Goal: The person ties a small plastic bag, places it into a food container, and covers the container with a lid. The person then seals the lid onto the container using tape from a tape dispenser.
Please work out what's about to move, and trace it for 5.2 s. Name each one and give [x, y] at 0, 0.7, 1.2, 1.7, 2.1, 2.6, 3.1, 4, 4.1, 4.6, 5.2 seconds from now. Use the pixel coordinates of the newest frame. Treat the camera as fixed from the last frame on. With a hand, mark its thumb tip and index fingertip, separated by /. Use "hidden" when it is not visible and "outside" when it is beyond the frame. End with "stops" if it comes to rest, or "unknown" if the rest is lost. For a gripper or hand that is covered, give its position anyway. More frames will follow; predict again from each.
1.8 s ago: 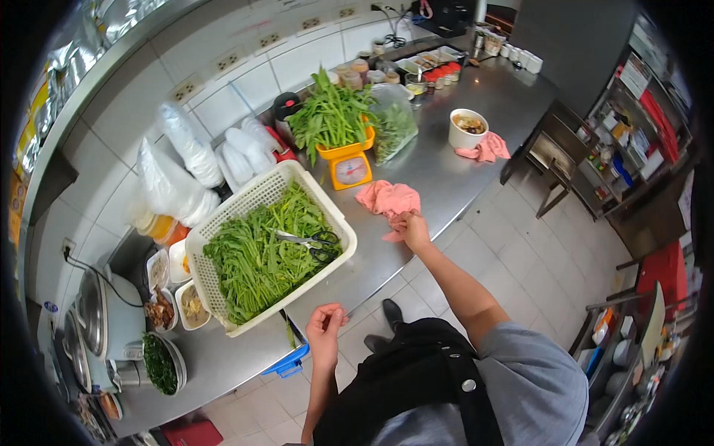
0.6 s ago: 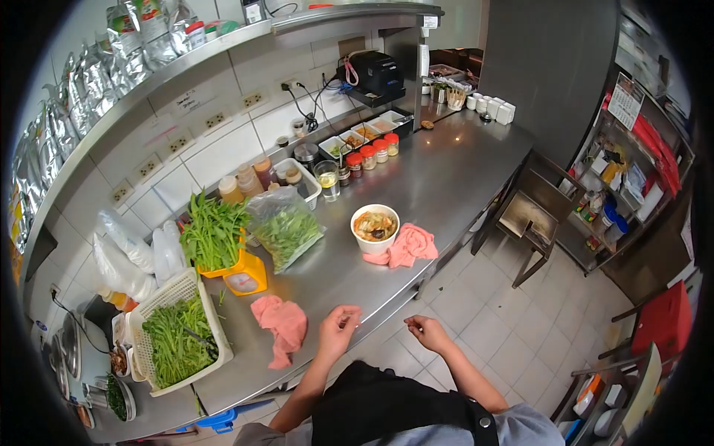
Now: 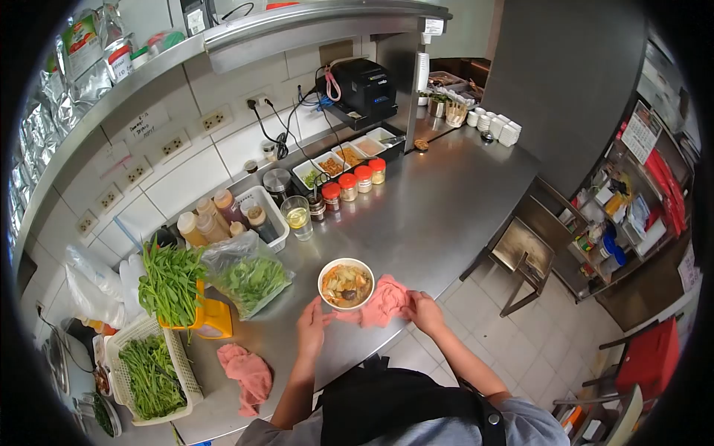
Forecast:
white paper food bowl: [346, 285] [351, 274] [339, 265] stops
small clear plastic bag: hidden hidden hidden hidden hidden hidden [58, 248] [442, 249] [471, 248] [500, 193] [477, 181]
pink cloth: [382, 303] [388, 250] [380, 251] [384, 246] [389, 249] stops
left hand: [317, 305]/[319, 298] [336, 292]/[328, 288] [334, 294]/[326, 293] [160, 340]/[166, 340] [85, 272]/[74, 256] [82, 252]/[75, 246] [43, 247]/[43, 248] [432, 228]/[427, 226] [442, 223]/[436, 219] [492, 214]/[484, 194] [476, 187]/[477, 183]
right hand: [408, 305]/[411, 294] [389, 204]/[389, 204] [381, 228]/[382, 226] [376, 274]/[378, 267] [375, 303]/[378, 287] [449, 387]/[457, 377] [441, 403]/[442, 402] [494, 290]/[492, 263] [496, 284]/[495, 261] [508, 201]/[506, 195] [485, 156]/[479, 161]

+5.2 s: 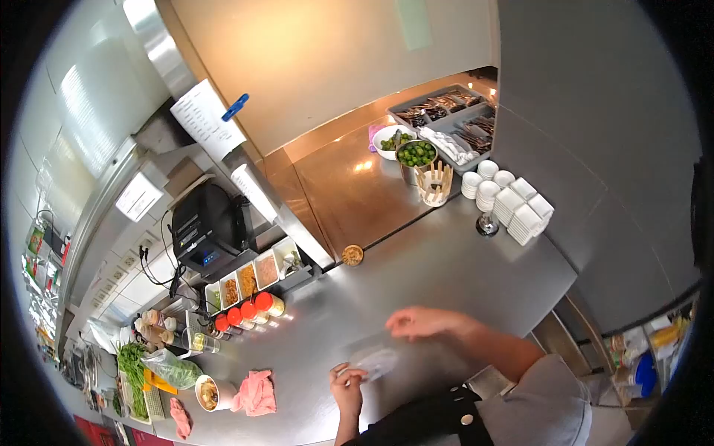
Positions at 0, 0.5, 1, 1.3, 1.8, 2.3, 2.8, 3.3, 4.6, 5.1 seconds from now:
small clear plastic bag: [373, 363] [354, 366] [366, 356] [359, 365] [361, 368] [353, 376] [335, 407] [314, 430] [301, 441] [316, 437]
small green limes: hidden hidden hidden hidden hidden [380, 358] [360, 392] [322, 432] [305, 441] outside
left hand: [360, 377]/[364, 371] [345, 381]/[343, 372] [362, 373]/[356, 364] [359, 379]/[353, 369] [362, 381]/[356, 371] [371, 380]/[353, 365] [357, 423]/[326, 403] [312, 441]/[301, 436] outside outside
right hand: [393, 334]/[391, 331] [412, 149]/[418, 145] [420, 151]/[419, 138] [407, 149]/[409, 146] [409, 146]/[412, 145] [369, 355]/[363, 364] [341, 396]/[339, 399] outside/[295, 426] outside [313, 440]/[308, 431]

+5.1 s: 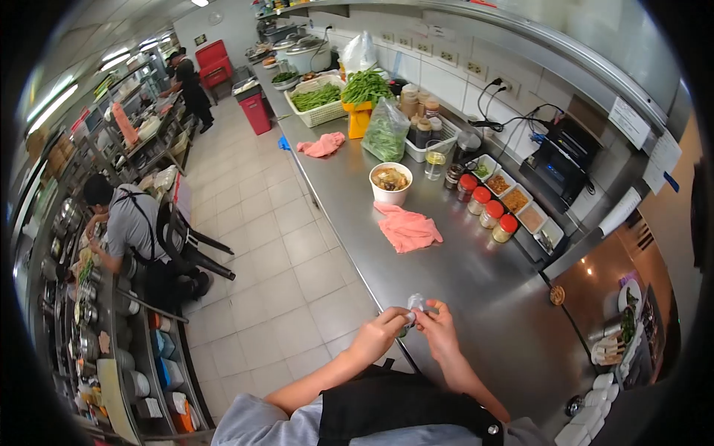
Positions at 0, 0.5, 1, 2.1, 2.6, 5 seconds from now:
small clear plastic bag: [412, 311] [382, 312] [320, 268] [382, 230] stops
small green limes: [402, 331] [379, 316] [309, 269] [378, 225] stops
left hand: [400, 326]/[410, 317] [368, 297]/[370, 292] [300, 249]/[299, 244] [328, 182]/[330, 184] [336, 168]/[337, 170] [258, 74]/[264, 72]
right hand: [415, 312]/[420, 304] [376, 300]/[384, 282] [307, 255]/[316, 242] [387, 209]/[397, 213] [500, 186]/[503, 183] [604, 16]/[611, 14]

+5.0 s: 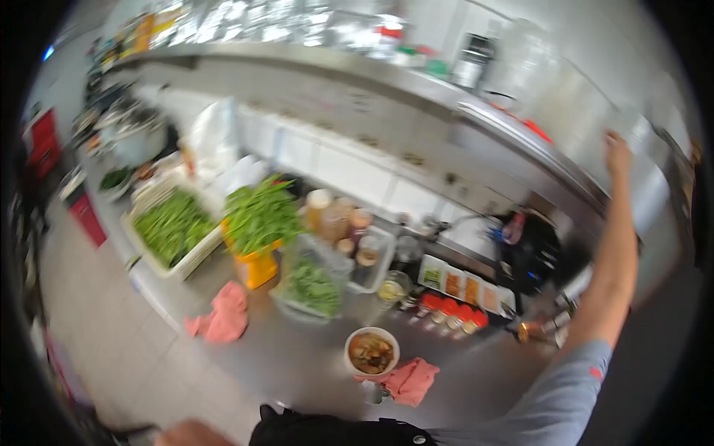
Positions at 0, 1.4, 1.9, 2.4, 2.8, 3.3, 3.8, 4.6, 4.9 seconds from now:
clear round plastic lid: hidden [372, 350] [371, 348] [367, 349] [299, 343] [278, 341] stops
left hand: outside [360, 334]/[360, 323] [355, 343]/[362, 323] [353, 343]/[355, 323] [310, 348]/[297, 327] [181, 383]/[174, 370] outside [138, 354]/[139, 348] [126, 311]/[130, 307]
right hand: [604, 136]/[606, 130] [396, 339]/[398, 340] [388, 332]/[388, 329] [382, 335]/[383, 331] [313, 330]/[311, 323] [208, 314]/[206, 305] [141, 409]/[140, 407] [179, 264]/[199, 258] [183, 259]/[196, 256]

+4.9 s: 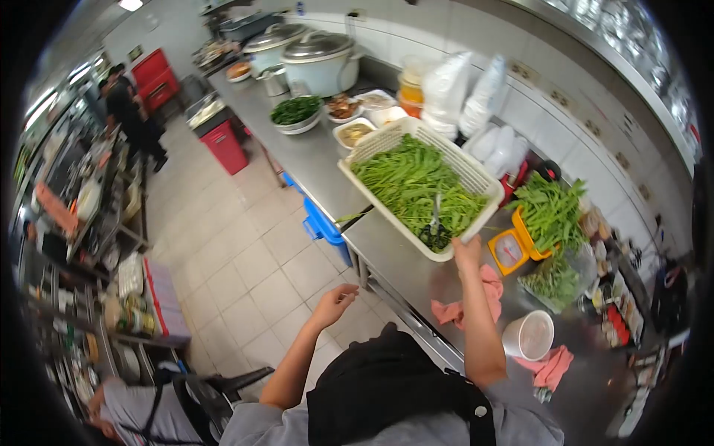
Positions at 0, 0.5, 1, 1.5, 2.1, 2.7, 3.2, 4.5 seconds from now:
red tape dispenser: [512, 184] [512, 184] [516, 176] [512, 181] [496, 209] [494, 213] [496, 216] [484, 223]
white basket of cut greens: [422, 187] [404, 199] [396, 200] [401, 192] stops
left hand: [354, 296]/[358, 289] [379, 239]/[352, 216] [347, 216]/[338, 187] [361, 173]/[365, 148] [475, 208]/[480, 208] [495, 231]/[474, 234] [492, 238]/[482, 238] [525, 304]/[527, 287]
right hand: [454, 238]/[467, 235] [464, 248]/[458, 256] [496, 188]/[517, 192] [491, 190]/[506, 194] [483, 223]/[493, 229] [429, 330]/[426, 331] [419, 335]/[417, 335] [529, 358]/[523, 371]

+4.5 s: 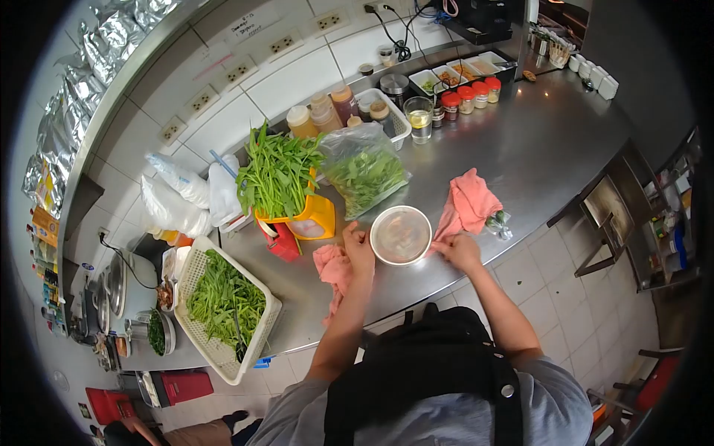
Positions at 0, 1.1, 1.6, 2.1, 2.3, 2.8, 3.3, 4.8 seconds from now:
white paper food bowl: [400, 235] [385, 233] [379, 234] [380, 236] [383, 244] [382, 252] [382, 252] [395, 249]
clear round plastic lid: [400, 234] [379, 232] [368, 232] [379, 236] [382, 243] [380, 253] [380, 253] [395, 248]
left hand: [369, 230]/[352, 221] [356, 216]/[368, 218] [345, 223]/[357, 223] [352, 235]/[353, 242] [363, 248]/[358, 249] [282, 289]/[286, 284] [254, 256]/[258, 260] [372, 232]/[362, 208]
right hand: [433, 245]/[449, 252] [407, 250]/[423, 265] [422, 250]/[426, 251] [415, 230]/[413, 234] [405, 222]/[406, 219] [270, 240]/[281, 241] [305, 362]/[313, 360] [417, 271]/[435, 282]

